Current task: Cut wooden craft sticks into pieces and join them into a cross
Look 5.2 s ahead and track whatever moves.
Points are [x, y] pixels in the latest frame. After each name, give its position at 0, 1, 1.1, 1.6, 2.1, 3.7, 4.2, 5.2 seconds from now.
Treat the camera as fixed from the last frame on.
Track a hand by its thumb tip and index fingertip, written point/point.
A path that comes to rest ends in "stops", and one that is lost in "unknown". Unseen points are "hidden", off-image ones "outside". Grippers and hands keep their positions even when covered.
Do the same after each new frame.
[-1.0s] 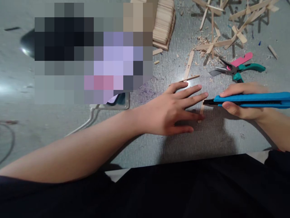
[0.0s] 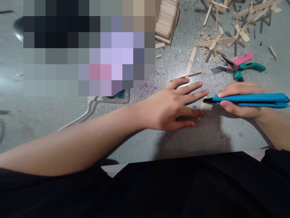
blue utility knife: [249, 101] [249, 94] [249, 99] [249, 113] [247, 118] [253, 108] [253, 107] [252, 116]
right hand: [216, 106]/[215, 102] [217, 100]/[215, 97] [217, 105]/[214, 101] [218, 117]/[217, 114] [216, 113]/[214, 114] [224, 115]/[217, 105] [222, 111]/[217, 107] [219, 117]/[220, 120]

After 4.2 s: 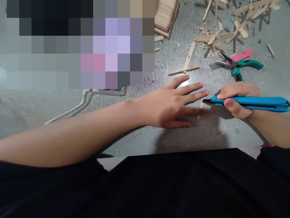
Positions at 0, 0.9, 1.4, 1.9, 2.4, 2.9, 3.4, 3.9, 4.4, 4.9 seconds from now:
wooden craft stick: [201, 106] [201, 106] [202, 107] [201, 106] [201, 107] [202, 106] [203, 100] stops
blue utility knife: [249, 103] [247, 112] [244, 119] [245, 115] [247, 111] [249, 107] [243, 111] [242, 112] [244, 108] [244, 105]
left hand: [188, 120]/[204, 113] [188, 120]/[204, 113] [191, 121]/[204, 113] [187, 120]/[203, 114] [187, 119]/[204, 114] [190, 120]/[206, 111] [195, 125]/[208, 104] stops
right hand: [218, 107]/[214, 102] [216, 112]/[217, 115] [215, 111]/[218, 116] [218, 114]/[217, 113] unknown

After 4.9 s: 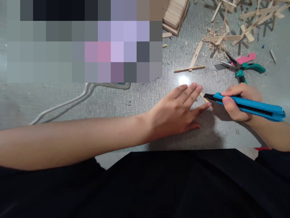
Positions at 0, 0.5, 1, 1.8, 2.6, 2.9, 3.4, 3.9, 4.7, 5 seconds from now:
blue utility knife: [247, 106] [248, 103] [243, 115] [241, 118] [243, 114] [244, 112] [243, 111] [242, 110] [232, 122] [222, 126]
left hand: [196, 123]/[208, 103] [196, 123]/[208, 102] [197, 124]/[208, 103] [197, 123]/[209, 100] [198, 132]/[208, 99] [200, 132]/[209, 99] [200, 132]/[210, 100] [200, 131]/[210, 101] [197, 133]/[208, 102] [194, 132]/[202, 104]
right hand: [220, 101]/[217, 98] [221, 98]/[218, 97] [218, 107]/[215, 106] [216, 110]/[215, 110] unknown

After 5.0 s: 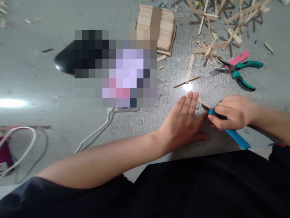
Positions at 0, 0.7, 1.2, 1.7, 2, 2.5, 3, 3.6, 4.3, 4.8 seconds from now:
blue utility knife: [227, 128] [229, 131] [238, 123] [236, 122] [230, 131] [232, 129] [226, 133] [230, 131] [246, 123] [245, 120]
left hand: [204, 136]/[206, 108] [198, 137]/[204, 111] [196, 136]/[207, 110] [197, 136]/[207, 110] [200, 136]/[203, 112] [201, 135]/[204, 111] [202, 136]/[203, 112] [202, 136]/[206, 109] [200, 136]/[210, 109] [210, 135]/[205, 116]
right hand: [211, 116]/[216, 119] [211, 118]/[212, 122] [214, 113]/[209, 113] [212, 114]/[206, 113] [211, 118]/[210, 121] [211, 116]/[209, 120] [211, 121]/[206, 122] [217, 120]/[214, 123] [218, 115]/[213, 118] [217, 111]/[214, 113]

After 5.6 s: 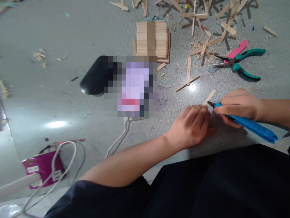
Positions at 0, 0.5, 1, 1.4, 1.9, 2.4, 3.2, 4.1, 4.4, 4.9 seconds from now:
wooden craft stick: [208, 99] [209, 101] [204, 104] [209, 95] [206, 93] [199, 87] [198, 89] [200, 90] [197, 89] [183, 81]
blue utility knife: [245, 122] [251, 118] [240, 117] [238, 123] [237, 120] [241, 97] [226, 99] [227, 96] [227, 95] [219, 86]
left hand: [216, 126]/[210, 115] [208, 112]/[209, 92] [209, 112]/[210, 91] [209, 107]/[202, 108] [212, 108]/[200, 112] [209, 102]/[196, 107] [207, 108]/[195, 107] [210, 114]/[194, 111] [205, 107]/[192, 109] [190, 97]/[187, 101]
right hand: [220, 112]/[221, 118] [221, 112]/[222, 117] [218, 112]/[219, 116] [224, 124]/[219, 117] [219, 116]/[216, 121] [217, 110]/[220, 90] [216, 117]/[211, 95] [218, 112]/[211, 93] [218, 111]/[211, 92] [210, 95]/[212, 83]

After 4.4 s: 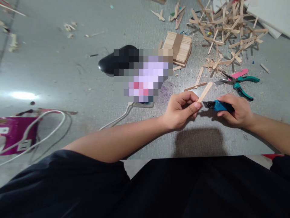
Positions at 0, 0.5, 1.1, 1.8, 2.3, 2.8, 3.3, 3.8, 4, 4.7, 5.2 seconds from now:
wooden craft stick: [205, 93] [195, 84] [199, 84] [196, 82] [200, 91] [201, 90] [201, 93] [200, 92] [200, 93] [204, 101] [202, 88]
blue utility knife: [224, 107] [219, 99] [225, 93] stops
green-handled pliers: [236, 82] [236, 82] [243, 77] [221, 104] [220, 104] [220, 106] [220, 106] [220, 107] [220, 107] [223, 112] [221, 103]
left hand: [209, 105]/[195, 109] [199, 96]/[192, 101] [202, 95]/[196, 99] [198, 95]/[194, 101] [200, 102]/[197, 106] [201, 101]/[198, 107] [200, 103]/[198, 106] [201, 101]/[195, 106] [202, 100]/[193, 108] [205, 111]/[193, 115] [196, 96]/[191, 103]
right hand: [215, 117]/[212, 101] [210, 103]/[214, 95] [241, 81]/[243, 77] [213, 112]/[213, 100] [213, 113]/[212, 100] [211, 114]/[210, 103] [211, 115]/[210, 103] [211, 114]/[210, 105] [212, 114]/[210, 106] [214, 121]/[209, 110] [213, 108]/[214, 101]

